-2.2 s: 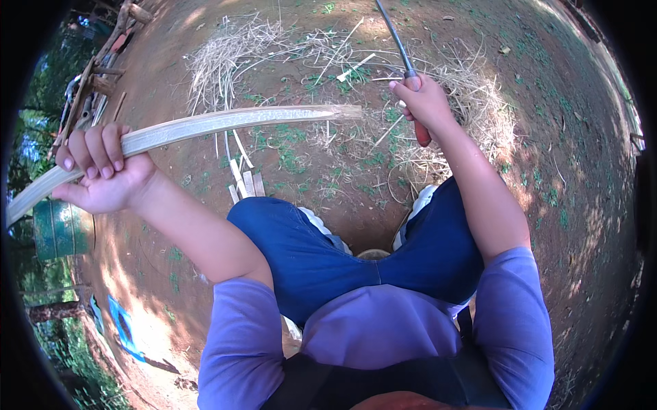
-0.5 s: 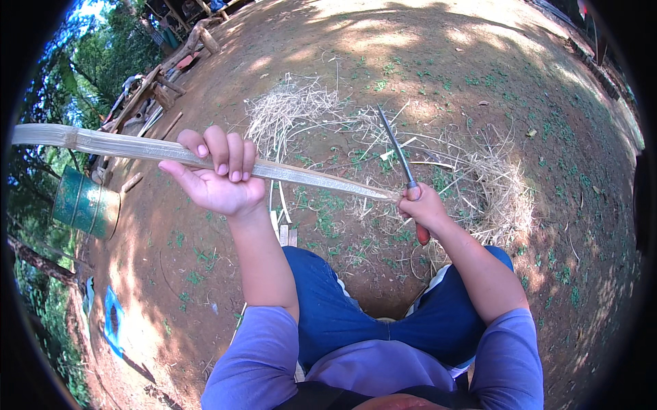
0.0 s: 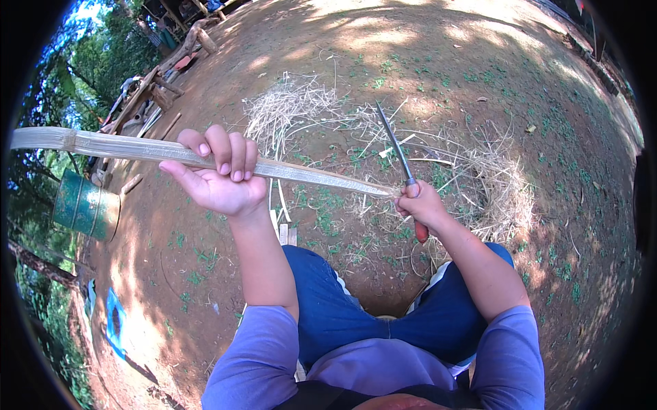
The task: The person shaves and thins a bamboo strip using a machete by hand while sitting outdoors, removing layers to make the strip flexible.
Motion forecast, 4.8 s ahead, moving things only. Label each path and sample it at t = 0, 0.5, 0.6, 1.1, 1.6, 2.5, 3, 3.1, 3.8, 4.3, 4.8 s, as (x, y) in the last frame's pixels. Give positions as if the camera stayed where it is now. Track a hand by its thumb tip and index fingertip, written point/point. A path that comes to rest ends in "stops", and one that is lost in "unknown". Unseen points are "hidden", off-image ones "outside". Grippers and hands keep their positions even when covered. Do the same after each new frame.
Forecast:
long flat bamboo strip: (154, 150) (134, 168) (123, 179) (255, 94) (299, 90) (402, 106) (434, 131) (444, 142) (484, 148) (451, 118) (397, 100)
machete with reddish handle: (402, 162) (434, 152) (443, 153) (424, 147) (422, 148) (500, 127) (505, 129) (501, 125) (529, 125) (518, 125) (416, 145)
left hand: (157, 163)/(202, 153) (132, 178)/(168, 161) (125, 184)/(161, 167) (264, 124)/(292, 133) (299, 116)/(321, 131) (381, 141)/(371, 130) (407, 161)/(404, 139) (414, 168)/(414, 143) (393, 218)/(397, 189) (406, 173)/(402, 170) (382, 152)/(391, 145)
right hand: (397, 199)/(402, 192) (422, 186)/(428, 179) (430, 182)/(436, 178) (413, 174)/(421, 178) (419, 169)/(422, 182) (470, 143)/(467, 157) (466, 142)/(464, 147) (463, 141)/(461, 147) (498, 131)/(496, 143) (489, 139)/(490, 148) (416, 171)/(430, 182)

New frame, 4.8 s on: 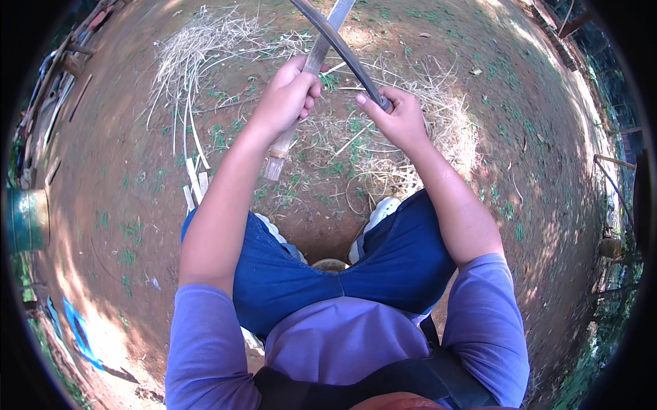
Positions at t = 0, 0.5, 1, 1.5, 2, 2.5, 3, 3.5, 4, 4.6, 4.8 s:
long flat bamboo strip: (339, 15) (348, 16) (384, 21) (375, 7) (359, 10) (374, 15) (363, 13) (375, 16) (384, 17) (452, 65) (457, 67)
machete with reddish handle: (357, 70) (345, 74) (462, 51) (415, 55) (327, 83) (429, 47) (334, 77) (352, 77) (497, 65) (524, 83) (530, 92)
left hand: (315, 76)/(326, 68) (324, 76)/(315, 52) (328, 86)/(322, 57) (325, 75)/(319, 53) (317, 81)/(315, 53) (325, 89)/(323, 55) (322, 76)/(318, 46) (326, 80)/(328, 64) (318, 82)/(315, 56) (324, 106)/(322, 98) (328, 110)/(326, 102)
right hand: (357, 99)/(372, 113) (354, 97)/(365, 100) (458, 62)/(437, 70) (425, 69)/(402, 63) (346, 114)/(344, 85) (420, 63)/(419, 55) (351, 110)/(354, 78) (362, 104)/(370, 75) (494, 73)/(469, 69) (493, 67)/(483, 67) (499, 72)/(489, 74)

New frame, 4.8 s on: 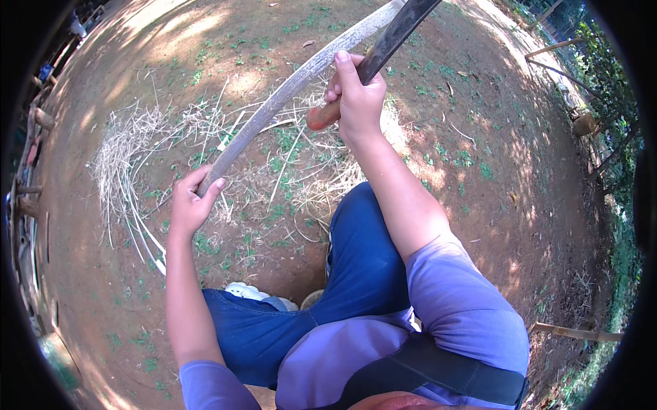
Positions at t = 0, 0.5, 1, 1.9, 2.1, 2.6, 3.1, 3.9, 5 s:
long flat bamboo strip: (303, 76) (289, 88) (189, 108) (180, 122) (190, 111) (223, 107) (175, 127) (192, 137) (162, 145)
machete with reddish handle: (385, 48) (386, 46) (287, 79) (192, 161) (201, 133) (365, 44) (192, 164) (236, 109) (192, 199)
left hand: (222, 181)/(219, 173) (223, 166)/(240, 168) (176, 154)/(214, 155) (171, 168)/(193, 148) (177, 169)/(198, 147) (203, 177)/(214, 149) (173, 167)/(198, 173) (190, 167)/(200, 143) (163, 199)/(176, 174)
right hand: (340, 53)/(336, 60) (361, 48)/(342, 46) (289, 93)/(275, 114) (237, 183)/(224, 144) (241, 160)/(236, 122) (356, 33)/(347, 47) (239, 187)/(224, 151) (251, 134)/(248, 103) (232, 204)/(217, 176)

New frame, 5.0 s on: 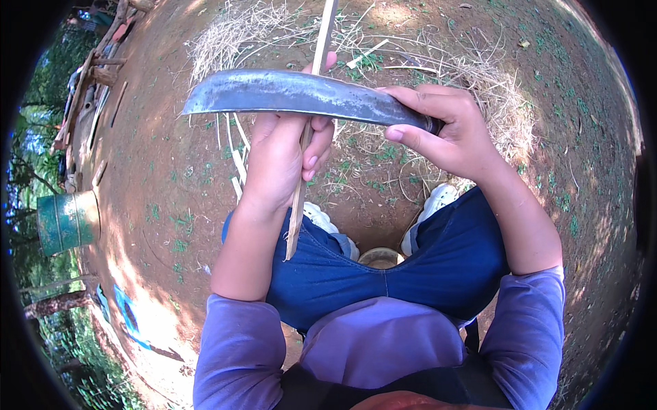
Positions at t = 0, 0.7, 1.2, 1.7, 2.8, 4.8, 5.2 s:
long flat bamboo strip: (327, 20) (390, 36) (434, 15) outside (482, 30) outside (416, 19)
machete with reddish handle: (339, 100) (478, 35) (497, 8) (440, 7) hidden (423, 72) (488, 15)
left hand: (306, 84)/(328, 63) (345, 120)/(358, 96) (366, 135)/(373, 108) (338, 120)/(348, 99) (403, 177)/(408, 143) (372, 147)/(369, 99) (375, 174)/(375, 119)
right hand: (390, 131)/(384, 89) (461, 25)/(456, 14) (496, 33)/(490, 23) (452, 41)/(451, 27) unknown

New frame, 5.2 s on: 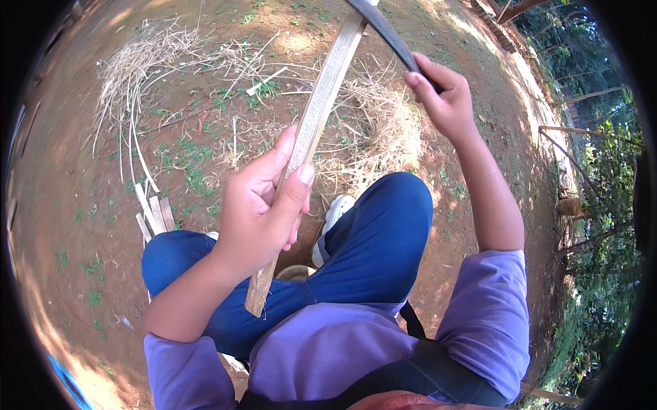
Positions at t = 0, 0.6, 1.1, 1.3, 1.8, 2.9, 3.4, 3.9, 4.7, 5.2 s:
long flat bamboo strip: (345, 46) (387, 40) (324, 41) (343, 29) (351, 49) (372, 55) (407, 59) (353, 28) (393, 41) (484, 92)
machete with reddish handle: (395, 43) (513, 30) (328, 122) (355, 68) (415, 27) (418, 30) (451, 36) (479, 44) (446, 21) (548, 63)
left hand: (307, 170)/(298, 128) (323, 178)/(314, 137) (290, 144)/(306, 127) (299, 156)/(301, 129) (314, 169)/(309, 131) (319, 184)/(314, 144) (336, 208)/(332, 165) (299, 135)/(321, 124) (326, 173)/(328, 144) (347, 226)/(360, 187)
right hand: (403, 79)/(404, 60) (512, 28)/(503, 35) (370, 148)/(372, 115) (387, 110)/(392, 87) (419, 45)/(423, 34) (421, 54)/(424, 44) (481, 22)/(480, 27) (481, 61)/(468, 58) (453, 38)/(451, 37) (549, 64)/(534, 63)

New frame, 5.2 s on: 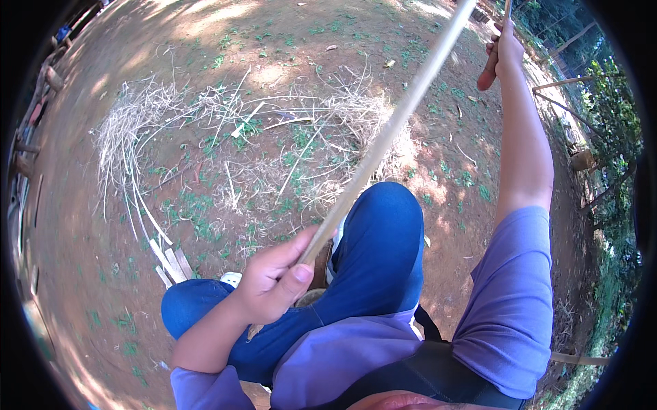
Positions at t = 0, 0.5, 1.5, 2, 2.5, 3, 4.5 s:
long flat bamboo strip: (423, 82) (200, 44) (253, 59) (238, 72) (238, 74) (216, 81) (272, 78)
machete with reddish handle: (506, 20) (325, 32) (275, 84) (266, 93) (265, 95) (267, 88) (322, 66)
left hand: (305, 261)/(322, 218) (224, 167)/(246, 148) (258, 99)/(225, 75) (198, 91)/(201, 93) (227, 108)/(216, 89) (236, 114)/(227, 92) (255, 100)/(256, 70)
right hand: (507, 21)/(493, 26) (313, 50)/(303, 53) (247, 125)/(258, 115) (239, 139)/(246, 125) (241, 135)/(247, 121) (248, 123)/(250, 112) (282, 83)/(277, 69)

